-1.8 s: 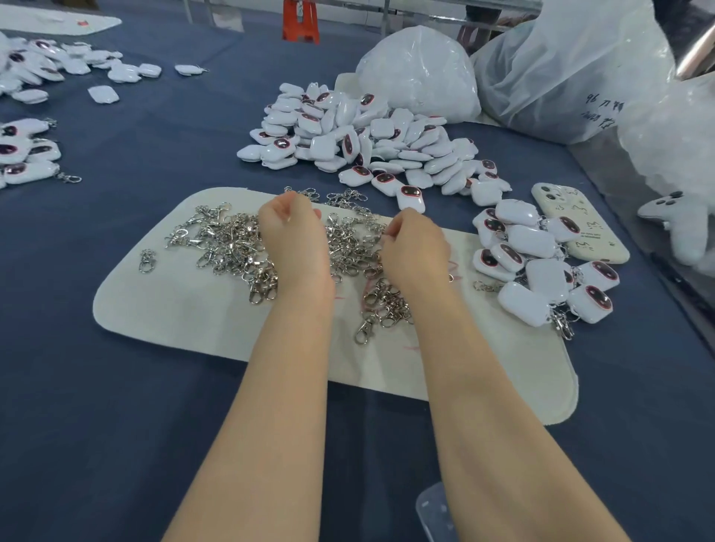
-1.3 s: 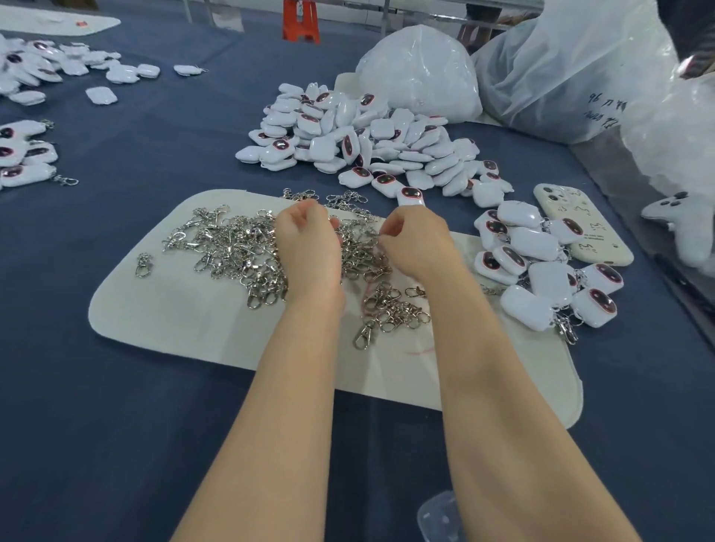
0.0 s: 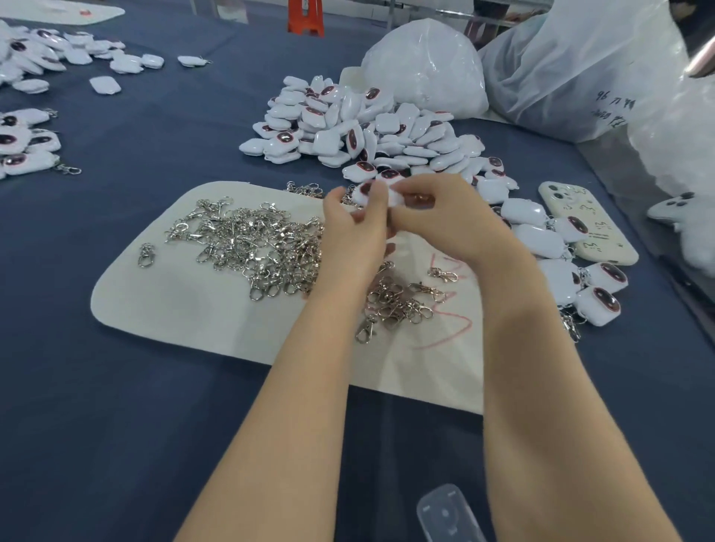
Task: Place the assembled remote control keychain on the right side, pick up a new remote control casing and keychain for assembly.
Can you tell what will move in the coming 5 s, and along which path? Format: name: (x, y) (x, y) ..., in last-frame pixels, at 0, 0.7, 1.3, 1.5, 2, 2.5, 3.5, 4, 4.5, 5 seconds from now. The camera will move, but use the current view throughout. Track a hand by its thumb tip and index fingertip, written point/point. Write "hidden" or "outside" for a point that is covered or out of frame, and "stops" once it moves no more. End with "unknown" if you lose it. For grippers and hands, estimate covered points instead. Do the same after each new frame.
white remote casing with dark red button panel: (374, 194) (352, 218) (356, 220) (352, 219) (364, 220) (363, 221) (359, 221) stops
silver keychain clasp: (414, 200) (400, 208) (396, 211) (388, 208) (390, 206) (388, 210) (389, 224) (384, 219) (381, 212) (387, 214)
left hand: (378, 183)/(356, 187) (380, 212)/(389, 213) (388, 212)/(391, 213) (382, 206)/(385, 210) (393, 208)/(393, 205) (385, 213)/(388, 215) (380, 204)/(389, 211) (378, 207)/(382, 214) (371, 203)/(374, 209) (380, 206)/(386, 214)
right hand: (379, 214)/(378, 213) (411, 216)/(392, 205) (397, 214)/(392, 208) (393, 212)/(387, 210) (402, 200)/(385, 194) (393, 206)/(389, 196) (395, 206)/(391, 199) (391, 212)/(385, 204) (390, 213)/(383, 203) (387, 216)/(394, 208)

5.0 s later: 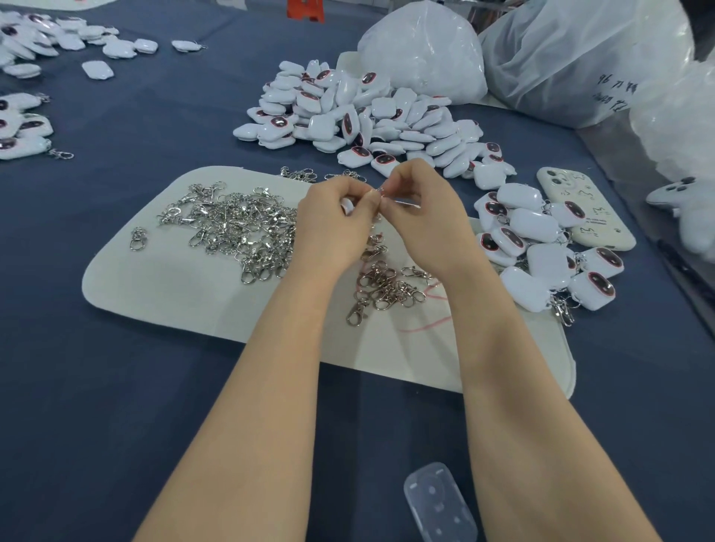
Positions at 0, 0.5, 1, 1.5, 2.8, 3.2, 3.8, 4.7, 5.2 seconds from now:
white remote casing with dark red button panel: (347, 206) (355, 209) (343, 209) (352, 226) (348, 193) (355, 195) (352, 200) (349, 205) (347, 204)
left hand: (372, 189)/(379, 197) (369, 188)/(372, 194) (365, 189)/(374, 192) (344, 167)/(361, 189) (353, 187)/(346, 181) (358, 185)/(349, 179) (362, 196)/(348, 188) (372, 194)/(379, 198) (366, 191)/(371, 195)

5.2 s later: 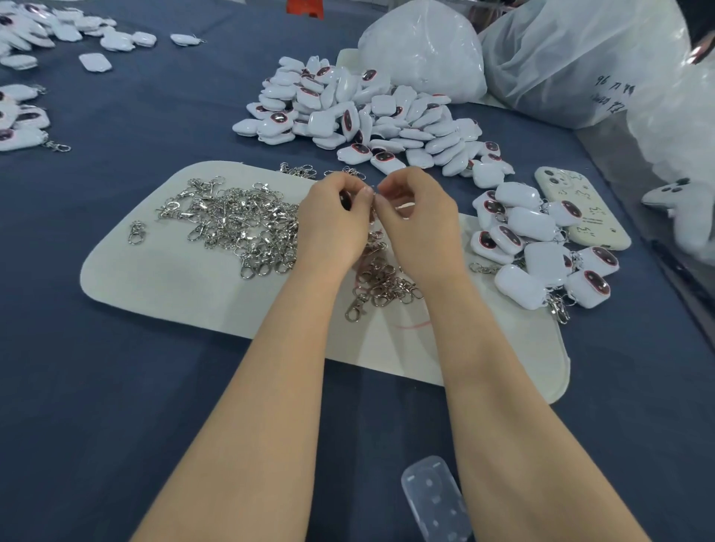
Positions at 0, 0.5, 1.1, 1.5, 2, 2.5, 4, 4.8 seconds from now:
white remote casing with dark red button panel: (346, 200) (349, 202) (350, 203) (349, 201) (346, 203) (358, 195) (364, 194) (353, 196)
silver keychain clasp: (374, 196) (380, 193) (374, 195) (371, 195) (376, 197) (384, 195) (378, 180) (383, 180)
left hand: (366, 187)/(371, 192) (370, 190)/(378, 195) (361, 189)/(368, 193) (358, 186)/(363, 191) (366, 191)/(376, 195) (363, 175)/(360, 172) (358, 178)/(369, 183) (351, 177)/(361, 188)
right hand: (377, 198)/(378, 190) (385, 195)/(384, 192) (377, 196)/(381, 189) (372, 202)/(374, 192) (382, 200)/(382, 195) (390, 201)/(382, 194) (384, 184)/(383, 175) (377, 188)/(373, 178)

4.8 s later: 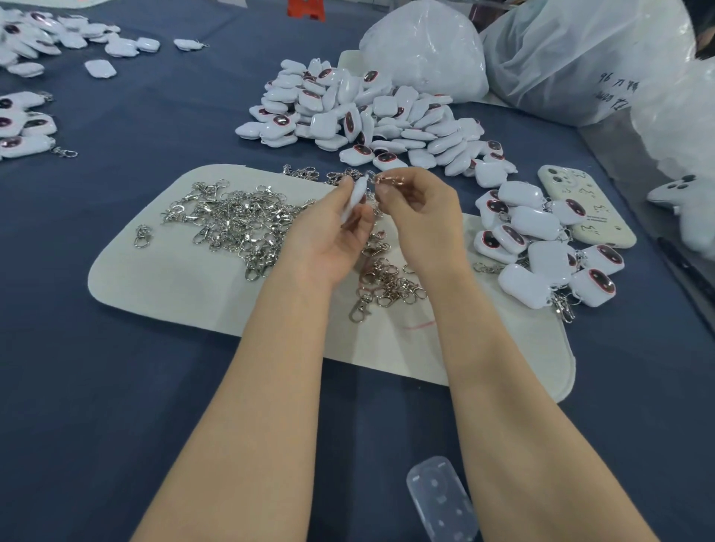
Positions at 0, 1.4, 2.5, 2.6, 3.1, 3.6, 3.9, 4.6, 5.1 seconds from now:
white remote casing with dark red button panel: (355, 198) (353, 181) (357, 182) (354, 184) (374, 186) (355, 189) (352, 183) (534, 182) (571, 230)
silver keychain clasp: (385, 181) (385, 183) (382, 200) (382, 194) (389, 173) (386, 185) (383, 187) hidden hidden
left hand: (353, 179)/(363, 189) (360, 167)/(361, 170) (366, 173)/(366, 154) (359, 172)/(357, 159) (371, 177)/(380, 188) (359, 175)/(364, 178) (355, 169)/(358, 165) (365, 180)/(367, 176) (366, 143)/(363, 144)
right hand: (379, 189)/(375, 179) (399, 181)/(390, 183) (391, 193)/(384, 199) (389, 195)/(381, 195) (398, 179)/(393, 168) (401, 182)/(389, 181) (398, 186)/(384, 181) (540, 174)/(565, 158) (380, 168)/(385, 158)

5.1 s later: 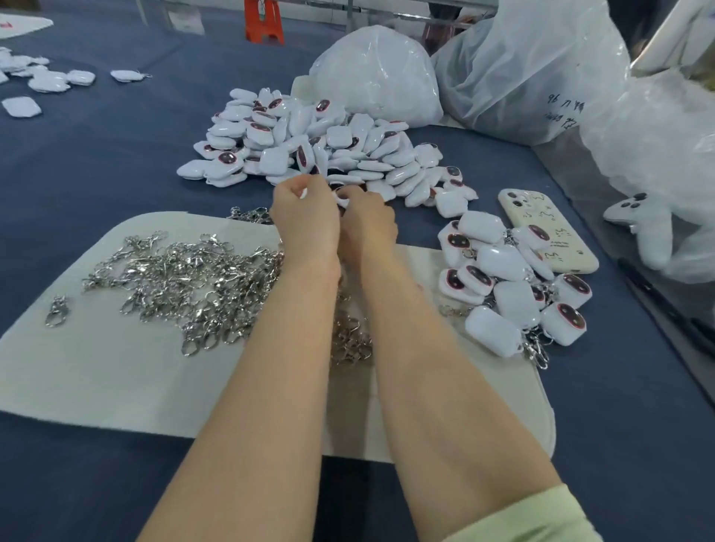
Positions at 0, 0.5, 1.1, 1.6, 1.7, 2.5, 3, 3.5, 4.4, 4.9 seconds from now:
white remote casing with dark red button panel: (343, 198) (344, 194) (322, 223) (287, 246) (288, 247) (277, 239) (273, 234) (276, 236) (270, 241) (283, 245)
silver keychain clasp: hidden hidden hidden hidden hidden (355, 226) (340, 232) (343, 236) (346, 242) (338, 231)
left hand: (317, 184)/(315, 183) (321, 181)/(323, 179) (333, 218)/(335, 223) (295, 236)/(282, 234) (298, 237)/(282, 237) (343, 241)/(339, 242) (325, 243)/(324, 246) (329, 239)/(325, 242) (315, 241)/(322, 239) (324, 233)/(332, 242)
right hand: (336, 205)/(341, 193) (346, 197)/(369, 191) (348, 209)/(338, 202) (317, 289)/(323, 283) (325, 285)/(329, 281) (355, 233)/(355, 227) (341, 241)/(344, 235) (345, 248)/(344, 238) (348, 244)/(338, 237) (338, 237)/(327, 232)

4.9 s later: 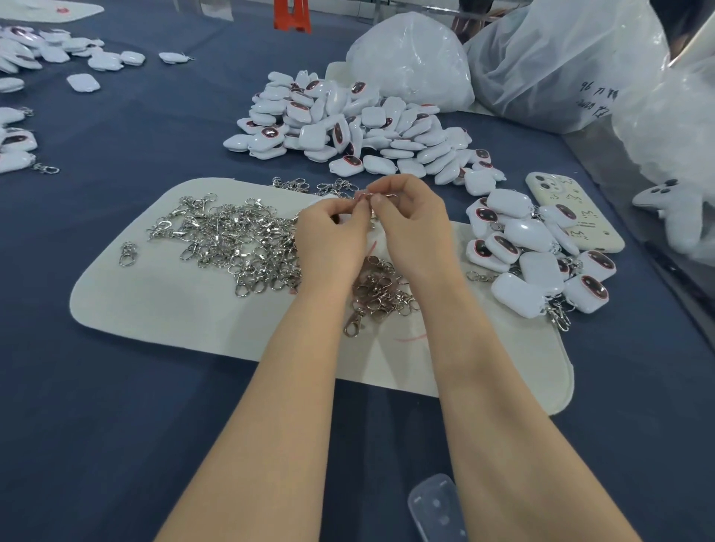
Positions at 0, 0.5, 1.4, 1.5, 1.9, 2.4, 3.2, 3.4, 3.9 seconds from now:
white remote casing with dark red button panel: (331, 201) (316, 195) (321, 194) (322, 193) (322, 193) (323, 194) (324, 192) (324, 193) (336, 211)
silver keychain clasp: (377, 196) (367, 210) (365, 204) (365, 203) (367, 205) (367, 201) (366, 203) (366, 210) (366, 220)
left hand: (363, 198)/(369, 207) (353, 196)/(356, 200) (351, 198)/(354, 202) (351, 199)/(356, 203) (353, 199)/(358, 203) (355, 201)/(361, 202) (355, 203)/(361, 205) (353, 205)/(359, 206) (361, 201)/(369, 204)
right hand: (376, 202)/(368, 194) (375, 206)/(371, 195) (366, 206)/(371, 203) (367, 205)/(370, 202) (368, 206)/(370, 199) (372, 204)/(375, 198) (371, 208)/(371, 200) (366, 214)/(370, 206) (374, 208)/(375, 204)

